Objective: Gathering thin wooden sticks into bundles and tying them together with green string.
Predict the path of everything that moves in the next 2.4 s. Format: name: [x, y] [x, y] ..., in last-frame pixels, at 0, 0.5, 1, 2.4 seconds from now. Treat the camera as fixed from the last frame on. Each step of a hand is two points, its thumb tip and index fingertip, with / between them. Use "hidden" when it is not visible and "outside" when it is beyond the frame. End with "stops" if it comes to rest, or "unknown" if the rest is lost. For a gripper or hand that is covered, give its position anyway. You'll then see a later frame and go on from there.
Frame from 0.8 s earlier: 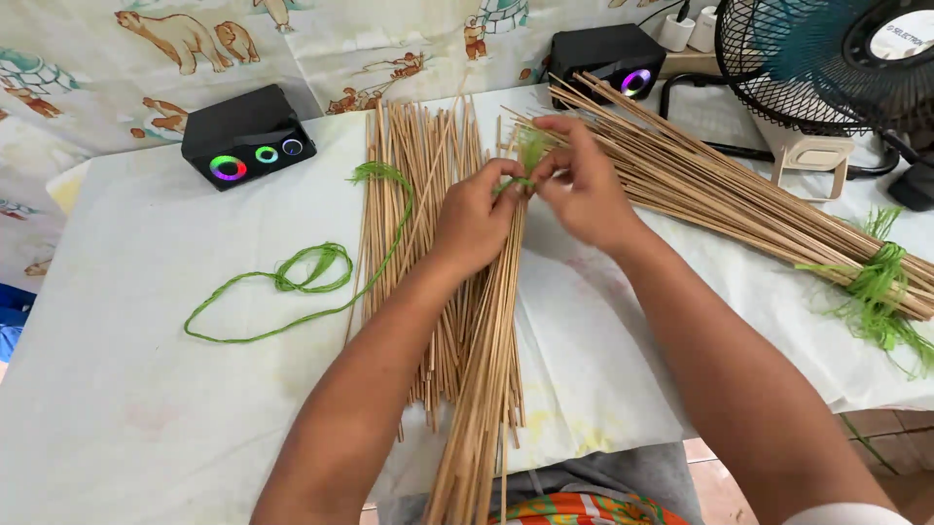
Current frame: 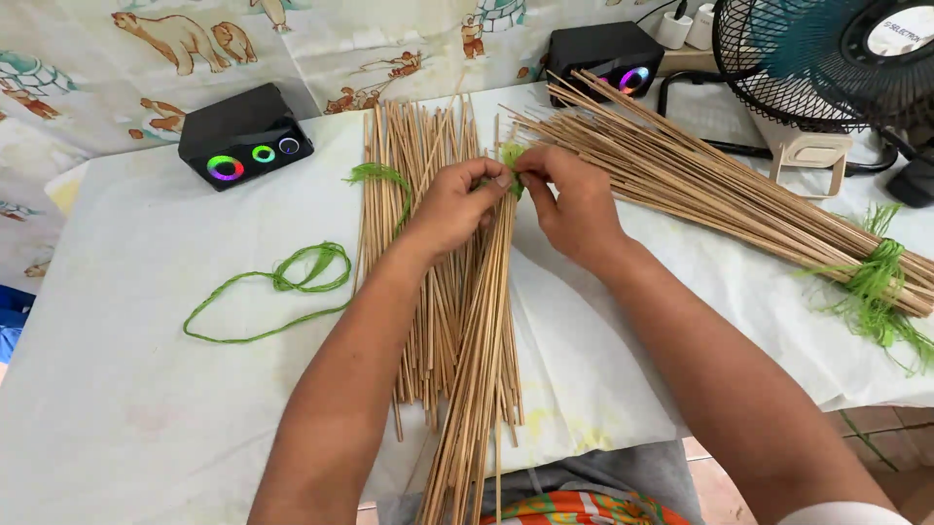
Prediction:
left hand: [507, 179]/[516, 179] [507, 174]/[511, 173] [516, 177]/[520, 173] [477, 167]/[475, 130]
right hand: [528, 175]/[518, 167] [523, 180]/[520, 176] [526, 171]/[535, 196] [549, 169]/[535, 166]

